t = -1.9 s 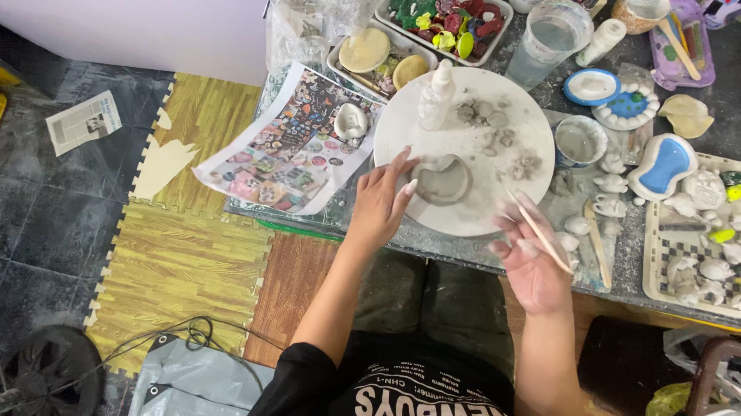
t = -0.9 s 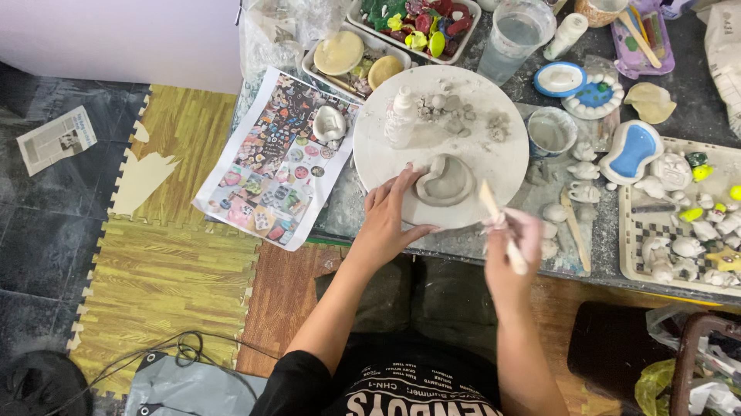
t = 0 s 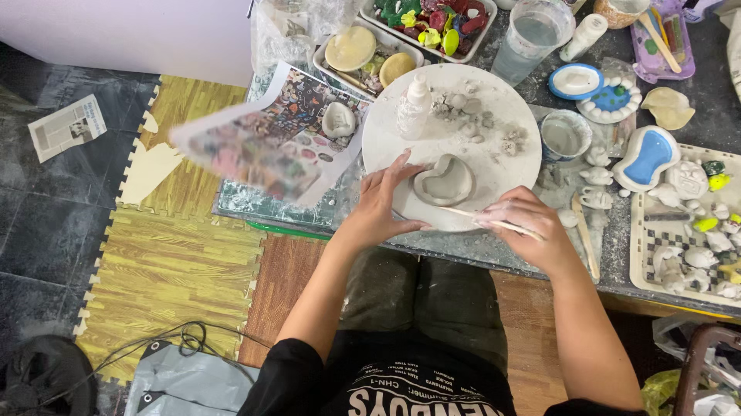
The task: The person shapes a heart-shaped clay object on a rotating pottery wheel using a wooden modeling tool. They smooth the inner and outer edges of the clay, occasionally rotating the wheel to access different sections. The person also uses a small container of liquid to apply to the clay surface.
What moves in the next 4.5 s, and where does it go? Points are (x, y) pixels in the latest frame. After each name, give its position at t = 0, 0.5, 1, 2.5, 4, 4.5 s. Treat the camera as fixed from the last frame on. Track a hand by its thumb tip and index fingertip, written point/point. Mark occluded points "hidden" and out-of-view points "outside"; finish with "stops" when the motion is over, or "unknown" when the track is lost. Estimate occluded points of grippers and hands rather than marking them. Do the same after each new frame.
wooden modeling tool: (491, 221) (483, 216) (484, 235) (512, 218) (485, 198) (464, 183)
left hand: (427, 234)/(406, 151) (427, 234)/(407, 151) (437, 236)/(409, 156) (427, 236)/(405, 152) (390, 191)/(353, 158) (371, 154)/(362, 134)
right hand: (486, 229)/(480, 218) (483, 226)/(477, 213) (472, 240)/(471, 228) (509, 228)/(503, 216) (493, 210)/(489, 198) (475, 191)/(469, 182)

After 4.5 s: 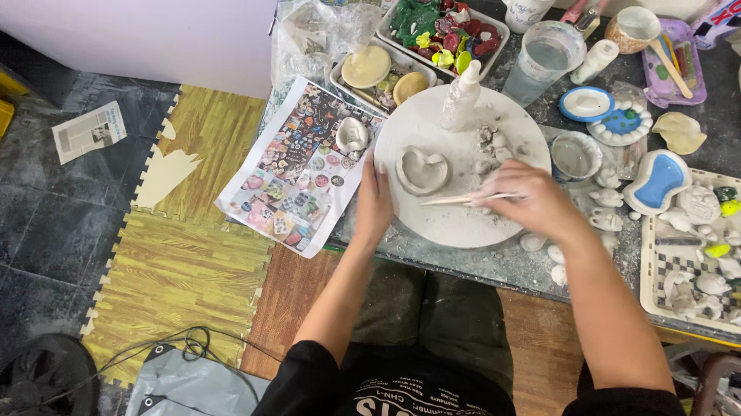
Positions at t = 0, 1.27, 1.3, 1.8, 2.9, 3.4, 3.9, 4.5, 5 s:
wooden modeling tool: (472, 199) (485, 171) (486, 170) (526, 163) (489, 182) (484, 230) (496, 250) (494, 264) (488, 246)
heart-shaped clay dish: (423, 170) (423, 170) (423, 170) (423, 170) (427, 178) (441, 195) (447, 204) (470, 217) (470, 217)
left hand: (382, 167)/(374, 147) (382, 149)/(379, 131) (382, 148)/(379, 131) (381, 158)/(378, 139) (400, 169)/(407, 151) (419, 210)/(410, 178) (427, 227)/(416, 189) stops
right hand: (483, 207)/(478, 197) (496, 175)/(489, 168) (499, 174)/(491, 167) (537, 169)/(533, 158) (496, 194)/(491, 183) (487, 240)/(489, 233) (497, 263)/(495, 246) (503, 269)/(501, 262) (489, 253)/(492, 255)

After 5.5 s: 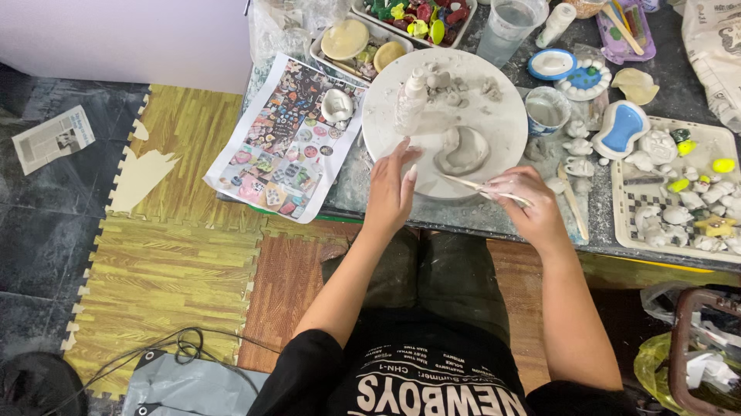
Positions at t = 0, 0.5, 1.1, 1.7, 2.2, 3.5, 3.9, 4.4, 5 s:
wooden modeling tool: (486, 190) (494, 189) (502, 181) (506, 177) (538, 175) (518, 186) (496, 192) (482, 190) (508, 192)
left hand: (413, 170)/(407, 139) (404, 159)/(405, 136) (402, 160)/(401, 131) (400, 162)/(402, 134) (400, 162)/(405, 136) (412, 170)/(415, 146) (412, 172)/(415, 146) (413, 172)/(415, 146) (400, 171)/(356, 150)
right hand: (495, 197)/(492, 189) (501, 197)/(498, 192) (517, 190)/(509, 181) (518, 187)/(512, 176) (545, 180)/(543, 173) (492, 183)/(496, 179) (470, 184)/(475, 183) (469, 190)/(472, 183) (499, 189)/(502, 181)

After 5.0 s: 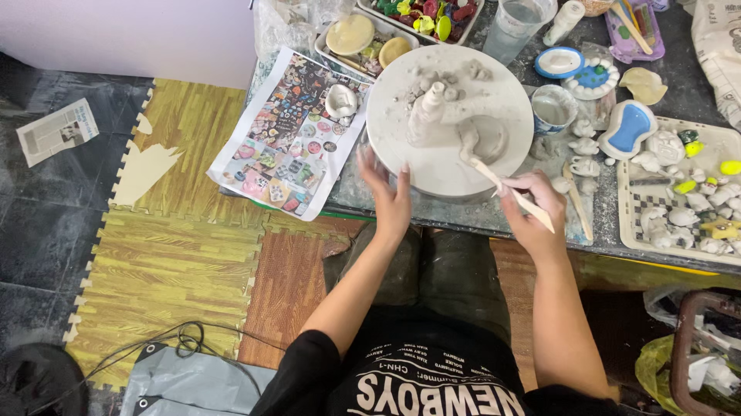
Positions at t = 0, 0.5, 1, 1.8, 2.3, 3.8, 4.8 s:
wooden modeling tool: (512, 193) (526, 171) (509, 154) (514, 142) (506, 137) (501, 113) (502, 137)
left hand: (404, 170)/(359, 149) (393, 154)/(367, 135) (386, 146)/(363, 129) stops
right hand: (503, 190)/(506, 183) (518, 165)/(525, 162) (501, 153)/(508, 152) (501, 143)/(504, 137) (493, 139)/(494, 132) (475, 124)/(484, 121) (490, 139)/(494, 134)

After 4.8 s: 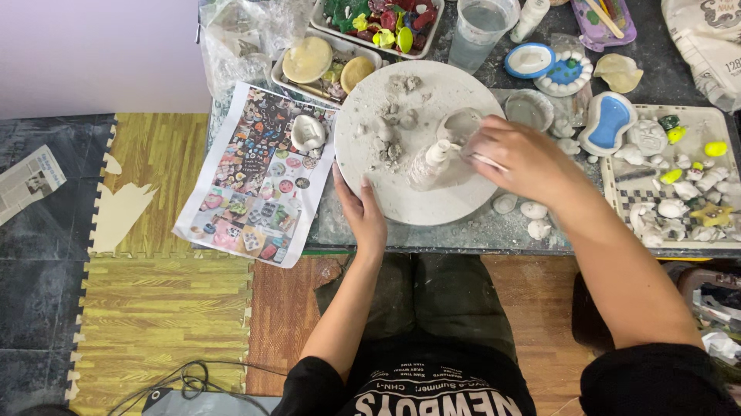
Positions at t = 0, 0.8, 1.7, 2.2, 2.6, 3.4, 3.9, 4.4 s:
wooden modeling tool: (483, 159) (487, 150) (484, 160) (485, 178) (483, 194) (485, 194) (546, 187) (548, 213)
small clay-smeared spray bottle: (432, 164) (432, 164) (432, 164) (432, 164) (432, 164) (432, 164) (432, 164) (455, 159)
left hand: (365, 180)/(336, 162) (365, 181)/(338, 164) (366, 182)/(337, 165) (367, 184)/(337, 168) (375, 191)/(340, 178) (380, 197)/(344, 187) (380, 197)/(344, 186) (459, 180)/(442, 138)
right hand: (471, 163)/(475, 157) (482, 156)/(473, 145) (465, 166)/(473, 157) (470, 176)/(481, 172) (471, 185)/(481, 181) (474, 182)/(484, 184) (537, 180)/(548, 177) (544, 203)/(548, 202)

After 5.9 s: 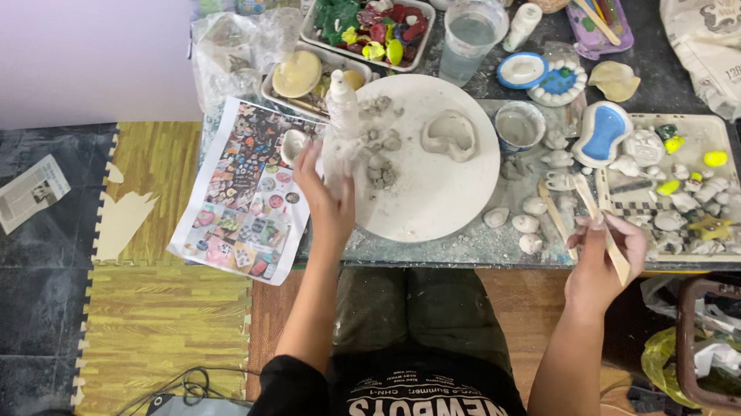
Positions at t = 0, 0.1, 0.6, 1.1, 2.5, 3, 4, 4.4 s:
wooden modeling tool: (602, 229) (599, 223) (521, 217) (521, 220) (524, 132) (526, 125) (541, 121) (549, 134)
left hand: (345, 174)/(317, 145) (348, 184)/(323, 159) (378, 204)/(364, 169) (350, 189)/(348, 172) (420, 146)/(426, 126) (415, 150)/(422, 133) (447, 154)/(444, 119) (505, 155)/(514, 100)
right hand: (599, 222)/(606, 224) (595, 217)/(599, 220) (515, 206)/(517, 214) (516, 210)/(517, 214) (510, 132)/(523, 132) (509, 127)/(520, 127) (525, 130)/(529, 129) (541, 139)/(548, 135)

